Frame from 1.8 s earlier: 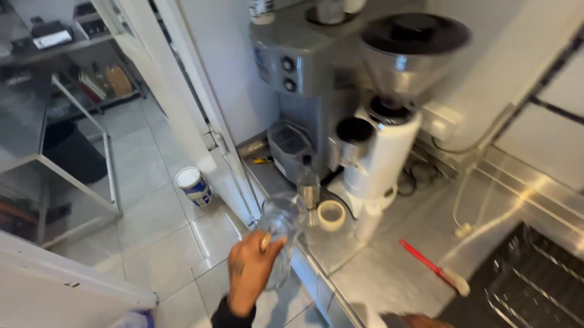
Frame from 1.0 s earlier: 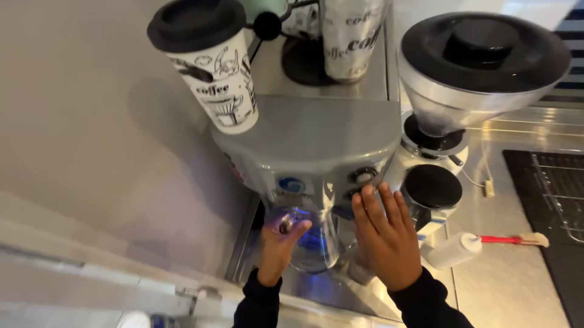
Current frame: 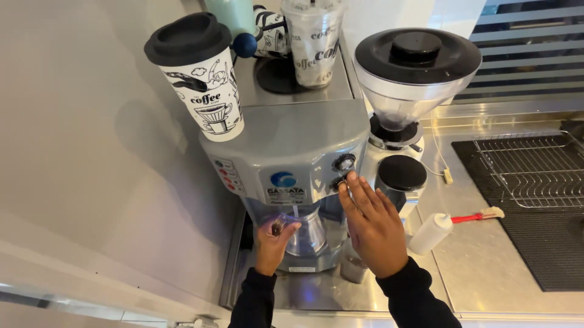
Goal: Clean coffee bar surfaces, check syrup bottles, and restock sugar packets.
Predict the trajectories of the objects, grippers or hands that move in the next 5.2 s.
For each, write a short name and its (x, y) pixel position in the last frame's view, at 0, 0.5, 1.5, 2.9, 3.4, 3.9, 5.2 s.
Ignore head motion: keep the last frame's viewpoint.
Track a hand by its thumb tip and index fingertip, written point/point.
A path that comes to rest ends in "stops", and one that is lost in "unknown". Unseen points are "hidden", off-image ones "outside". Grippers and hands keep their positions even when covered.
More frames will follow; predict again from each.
right hand: (354, 215)/(342, 185) (352, 213)/(344, 184) (349, 215)/(343, 186) (359, 221)/(351, 190) outside/(553, 297) outside/(513, 323) (348, 206)/(346, 177)

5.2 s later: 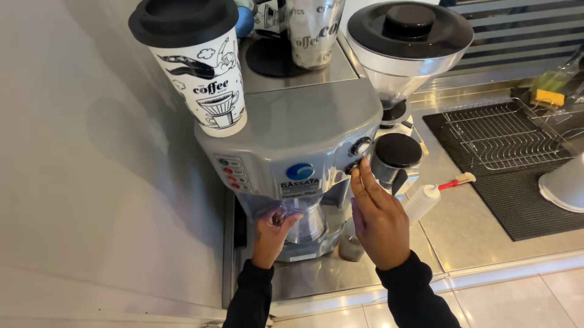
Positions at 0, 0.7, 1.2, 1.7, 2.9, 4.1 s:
right hand: (356, 199)/(354, 170) (354, 203)/(353, 172) (352, 205)/(352, 173) (364, 205)/(355, 173) (371, 207)/(354, 172) (370, 211)/(353, 171)

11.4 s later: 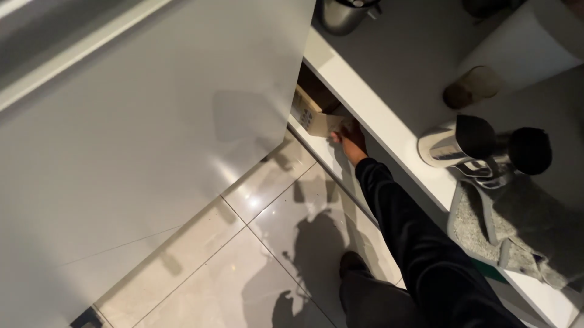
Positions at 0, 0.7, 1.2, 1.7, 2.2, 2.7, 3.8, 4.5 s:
brown cardboard box: (318, 109) (332, 201) outside hidden hidden hidden hidden hidden
right hand: (338, 131)/(340, 126) (378, 258)/(369, 242) outside unknown

